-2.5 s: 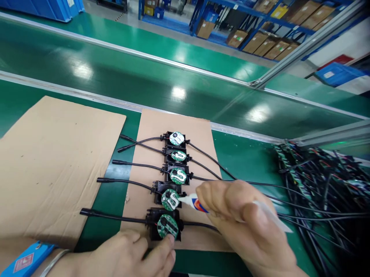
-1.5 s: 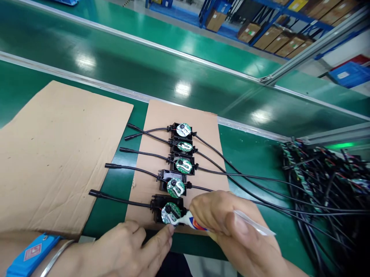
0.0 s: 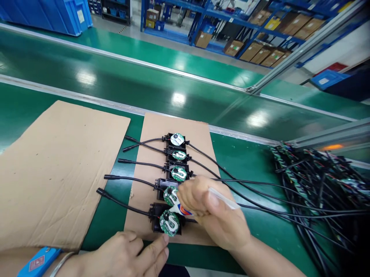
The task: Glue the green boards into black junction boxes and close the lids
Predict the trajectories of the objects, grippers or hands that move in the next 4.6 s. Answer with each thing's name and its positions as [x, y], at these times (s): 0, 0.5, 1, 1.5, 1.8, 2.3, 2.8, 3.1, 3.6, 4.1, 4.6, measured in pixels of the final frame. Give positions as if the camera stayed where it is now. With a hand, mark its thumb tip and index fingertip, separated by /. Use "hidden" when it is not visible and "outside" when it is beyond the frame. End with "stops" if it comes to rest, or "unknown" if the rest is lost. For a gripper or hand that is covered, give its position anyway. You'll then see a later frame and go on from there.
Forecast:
white glue tube: [194, 206] [221, 183] [239, 137] [241, 143] stops
black junction box with green board and cables: [168, 221] [173, 226] [173, 226] [175, 222] [172, 222] [167, 218] [166, 219] [167, 218] [167, 219] [168, 224] [169, 223]
left hand: [149, 261]/[167, 253] [243, 181]/[227, 184] [179, 190]/[183, 190] [148, 224]/[156, 226] [151, 222]/[158, 226] [148, 222]/[156, 224] [147, 219]/[148, 229] [146, 215]/[150, 215] [149, 240]/[160, 215] [158, 240]/[166, 235] [163, 247]/[180, 225]
right hand: [214, 194]/[210, 212] [244, 239]/[249, 212] [242, 141]/[243, 140] [209, 245]/[194, 234] unknown

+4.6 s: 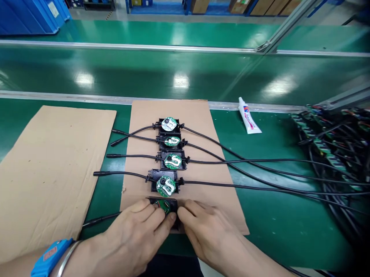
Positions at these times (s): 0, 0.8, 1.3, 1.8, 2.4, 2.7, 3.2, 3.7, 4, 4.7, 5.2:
left hand: [157, 237]/[176, 214] [150, 208]/[166, 193] [142, 185]/[147, 185] [145, 180]/[149, 184] [146, 178]/[152, 181] [142, 185]/[148, 186] [157, 192]/[166, 192] [156, 192]/[174, 187] [159, 201]/[173, 187] [149, 184]/[163, 176] [145, 180]/[150, 184]
right hand: [191, 218]/[185, 227] [196, 188]/[187, 184] [209, 206]/[189, 203] [181, 193]/[165, 179] [179, 199]/[165, 178] [178, 197]/[165, 180] [194, 197]/[185, 190] [191, 185]/[189, 193] [190, 187]/[183, 187] [190, 187]/[177, 178] [153, 198]/[154, 195]

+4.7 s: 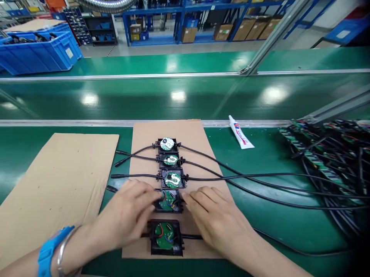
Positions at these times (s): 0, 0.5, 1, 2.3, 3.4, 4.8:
black junction box with green board and cables: [168, 201] [162, 200] [169, 212] stops
left hand: [151, 205]/[163, 196] [147, 201]/[152, 205] [155, 176]/[157, 180] [161, 176]/[159, 184] [167, 186]/[173, 187] [168, 199]/[181, 189]
right hand: [190, 206]/[178, 198] [155, 219]/[156, 217] [206, 186]/[196, 182] [184, 185]/[176, 181] [200, 188]/[191, 184] [192, 180]/[191, 186]

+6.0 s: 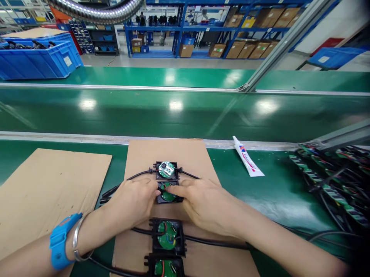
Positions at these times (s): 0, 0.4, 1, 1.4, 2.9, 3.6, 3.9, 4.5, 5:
black junction box with green board and cables: [168, 192] [167, 193] [166, 200] [166, 200] [168, 200] [169, 201] stops
left hand: [156, 190]/[159, 188] [155, 193]/[153, 199] [153, 197]/[149, 213] [150, 199]/[146, 201] [159, 210]/[166, 214] [155, 214]/[175, 203] [153, 214]/[177, 204] [152, 194]/[168, 185] [152, 167]/[148, 174]
right hand: [186, 198]/[172, 194] [179, 202]/[172, 197] [179, 207]/[171, 204] [180, 207]/[175, 208] [187, 203]/[186, 211] [186, 203]/[181, 205] [186, 202]/[181, 205] [187, 187]/[182, 186] [192, 182]/[190, 187]

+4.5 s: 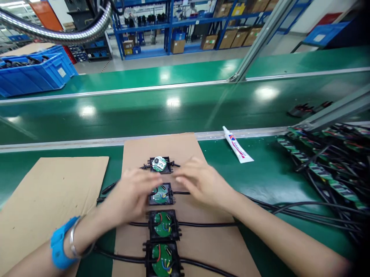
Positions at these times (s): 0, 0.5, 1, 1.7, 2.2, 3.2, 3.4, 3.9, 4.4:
left hand: [147, 186]/[161, 177] [145, 162]/[143, 169] [148, 162]/[146, 169] [146, 164]/[148, 166] [142, 165]/[145, 165] [155, 173]/[162, 172] [153, 176]/[162, 173] [153, 178]/[165, 170] [155, 179]/[167, 166]
right hand: [178, 177]/[174, 176] [181, 171]/[180, 176] [174, 164]/[166, 165] [168, 168]/[159, 166] [167, 168]/[160, 167] [176, 170]/[173, 172] [172, 165]/[171, 168] [172, 167]/[172, 170] [173, 167]/[168, 167]

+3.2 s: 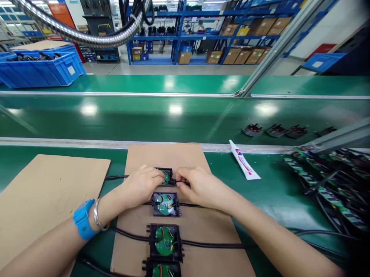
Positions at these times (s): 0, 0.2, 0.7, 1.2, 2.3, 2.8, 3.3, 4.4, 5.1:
black junction box with green board and cables: hidden hidden hidden hidden outside outside outside [184, 233] [116, 115]
black junction box with green board and cables: [163, 270] [163, 270] [163, 270] [163, 270] [163, 270] [163, 270] outside [177, 221] [117, 115]
black junction box with green board and cables: [165, 242] [165, 242] [165, 242] [165, 242] [165, 242] [165, 242] [165, 242] [171, 213] [117, 116]
black junction box with green board and cables: [165, 205] [165, 205] [165, 205] [165, 205] [161, 205] [157, 210] [167, 212] [172, 203] [116, 115]
black junction box with green board and cables: [165, 177] [164, 177] [166, 177] [167, 177] [158, 180] [158, 180] [158, 180] [173, 192] [117, 116]
left hand: [158, 183]/[165, 183] [156, 186]/[165, 184] [156, 188]/[169, 181] [158, 190]/[170, 176] [148, 203]/[152, 203] [147, 212]/[149, 210] outside [131, 214]/[136, 207] [103, 120]/[101, 115]
right hand: [181, 182]/[178, 184] [177, 176]/[175, 180] [177, 178]/[175, 182] [177, 178]/[171, 177] [157, 216]/[155, 201] [157, 228]/[158, 212] outside unknown

